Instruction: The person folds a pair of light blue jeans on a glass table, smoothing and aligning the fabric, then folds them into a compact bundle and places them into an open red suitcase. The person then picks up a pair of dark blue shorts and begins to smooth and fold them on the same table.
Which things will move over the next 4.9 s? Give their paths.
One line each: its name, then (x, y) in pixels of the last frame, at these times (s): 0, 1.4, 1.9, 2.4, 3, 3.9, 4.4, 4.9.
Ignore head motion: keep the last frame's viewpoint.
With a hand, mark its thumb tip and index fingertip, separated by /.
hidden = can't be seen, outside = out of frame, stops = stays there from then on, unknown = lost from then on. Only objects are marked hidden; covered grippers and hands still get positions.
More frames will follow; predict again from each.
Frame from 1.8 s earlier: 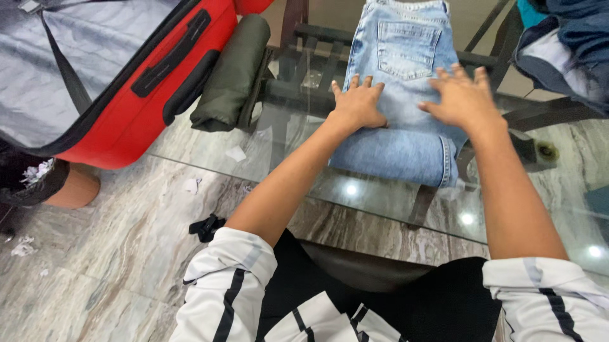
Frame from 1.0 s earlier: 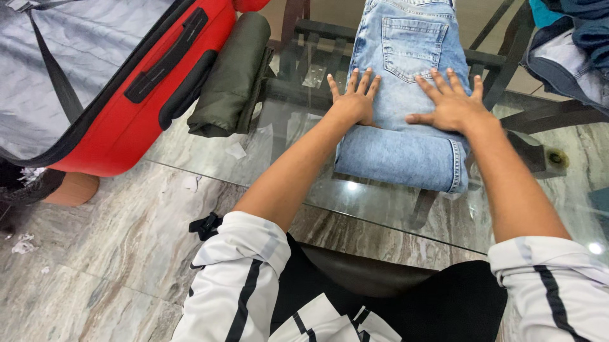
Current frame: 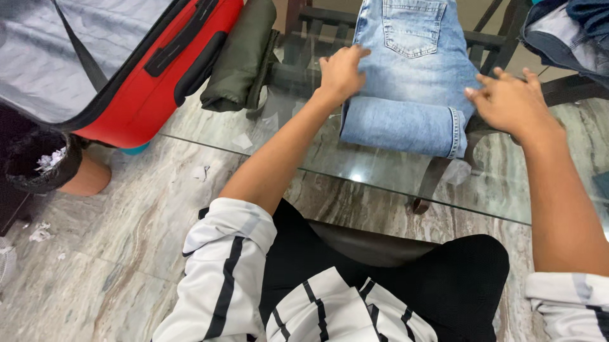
light blue jeans: (409, 78) (411, 81) (415, 74) (416, 73) (415, 70) (416, 68) (426, 87) (429, 90)
left hand: (367, 74)/(368, 53) (390, 102)/(382, 92) (380, 105)/(387, 89) (382, 99)/(370, 82) (371, 109)/(351, 114) (403, 99)/(396, 98) (390, 75)/(387, 67) (394, 83)/(366, 86)
right hand: (464, 96)/(469, 97) (411, 114)/(431, 104) (392, 117)/(401, 89) (418, 118)/(440, 91) (460, 102)/(484, 107) (447, 130)/(426, 102) (444, 97)/(450, 88) (476, 119)/(488, 121)

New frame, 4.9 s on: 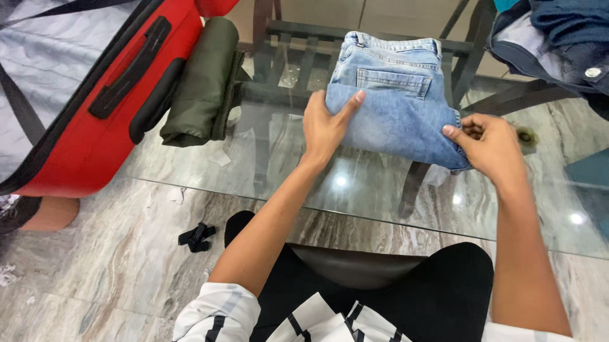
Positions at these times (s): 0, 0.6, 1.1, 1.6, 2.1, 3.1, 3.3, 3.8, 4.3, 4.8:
light blue jeans: (398, 103) (405, 102) (397, 121) (395, 114) (395, 114) (392, 93) (389, 87) (395, 87) (396, 85) (400, 96)
left hand: (362, 98)/(335, 101) (360, 147)/(353, 126) (376, 108)/(373, 104) (373, 107)/(382, 90) (385, 109)/(389, 103) (381, 118)/(374, 90) (373, 102)/(367, 73) (381, 109)/(380, 92) (376, 101)/(372, 89) (370, 111)/(363, 85)
right hand: (446, 129)/(458, 129) (487, 128)/(494, 123) (409, 147)/(418, 125) (374, 145)/(387, 146) (368, 149)/(379, 133) (407, 107)/(385, 91) (398, 95)/(390, 83) (411, 144)/(404, 92) (418, 120)/(402, 93) (428, 105)/(402, 94)

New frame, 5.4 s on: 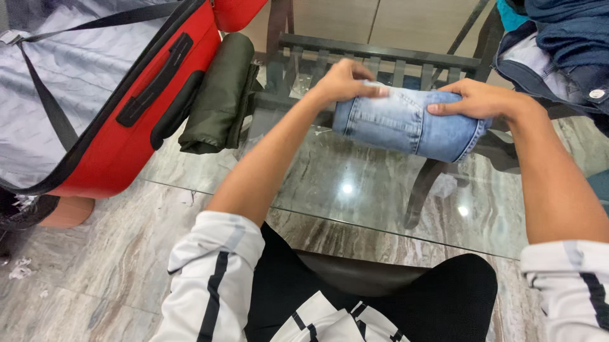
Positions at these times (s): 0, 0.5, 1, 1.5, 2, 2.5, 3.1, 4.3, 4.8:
light blue jeans: (407, 122) (402, 113) (393, 111) (383, 118) (334, 115) (284, 96) (219, 61) (222, 71) (232, 73)
left hand: (383, 94)/(370, 82) (354, 96)/(337, 129) (385, 103)/(354, 101) (375, 112)/(354, 87) (335, 107)/(317, 75) (249, 67)/(232, 66) (188, 33)/(199, 50) (234, 57)/(214, 39) (244, 63)/(218, 47)
right hand: (430, 113)/(429, 107) (419, 102)/(417, 87) (409, 112)/(410, 117) (397, 101)/(389, 103) (349, 104)/(358, 92) (304, 83)/(311, 76) (242, 54)/(269, 43) (232, 66)/(273, 73) (257, 58)/(286, 74)

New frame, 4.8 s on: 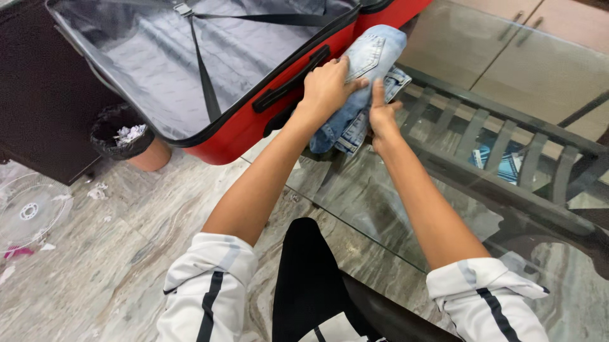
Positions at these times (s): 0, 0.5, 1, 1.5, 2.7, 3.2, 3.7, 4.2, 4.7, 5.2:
light blue jeans: (360, 90) (337, 85) stops
dark blue shorts: outside outside outside outside outside outside outside (571, 218) (584, 243) (548, 245)
left hand: (365, 81)/(345, 60) (470, 105)/(463, 98) (574, 181)/(567, 166) outside (546, 146)/(539, 145) (512, 106)/(521, 116) (501, 138)/(491, 110) (470, 142)/(436, 129) (505, 191)/(460, 145) (423, 115)/(431, 122)
right hand: (377, 79)/(393, 99) (471, 112)/(474, 119) (600, 179)/(604, 180) outside (570, 168)/(606, 155) (505, 184)/(559, 157) (583, 163)/(570, 143) (561, 157)/(557, 141) (491, 168)/(513, 142) (568, 177)/(586, 154)

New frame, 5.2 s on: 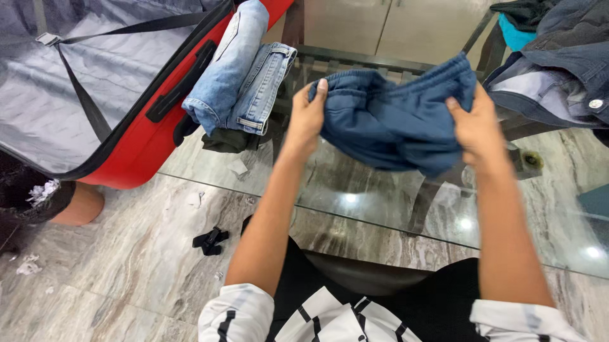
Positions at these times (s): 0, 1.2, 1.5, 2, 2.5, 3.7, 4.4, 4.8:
dark blue shorts: (395, 122) (389, 158) (393, 141) (396, 138) (400, 128) (400, 117) (407, 148) (399, 145)
left hand: (323, 78)/(333, 83) (328, 158)/(313, 119) (327, 130)/(325, 102) (335, 119)/(307, 102) (343, 152)/(321, 131) (343, 147)/(333, 98) (314, 143)/(303, 90) (339, 122)/(315, 80)
right hand: (447, 97)/(455, 75) (412, 127)/(429, 107) (426, 120)/(465, 94) (424, 172)/(436, 136) (407, 172)/(457, 108) (432, 155)/(433, 115) (486, 189)/(484, 144) (454, 132)/(471, 107)

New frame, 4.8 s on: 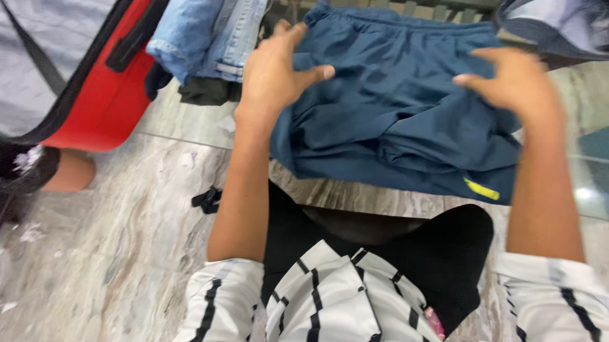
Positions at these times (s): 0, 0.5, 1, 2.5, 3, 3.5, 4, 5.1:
dark blue shorts: (398, 105) (389, 121) (380, 128) (382, 106) (389, 96) (378, 105) (385, 100) (377, 106)
left hand: (330, 80)/(302, 29) (353, 123)/(334, 73) (367, 52)/(370, 76) (308, 15)/(316, 1) (313, 16)/(318, 11) (307, 18)/(314, 23) (301, 7)/(304, 15) (355, 79)/(340, 54)
right hand: (460, 88)/(480, 60) (455, 89)/(495, 69) (363, 112)/(360, 75) (496, 76)/(516, 59) (543, 49)/(559, 30) (505, 38)/(463, 35) (507, 65)/(520, 48) (391, 51)/(396, 32)

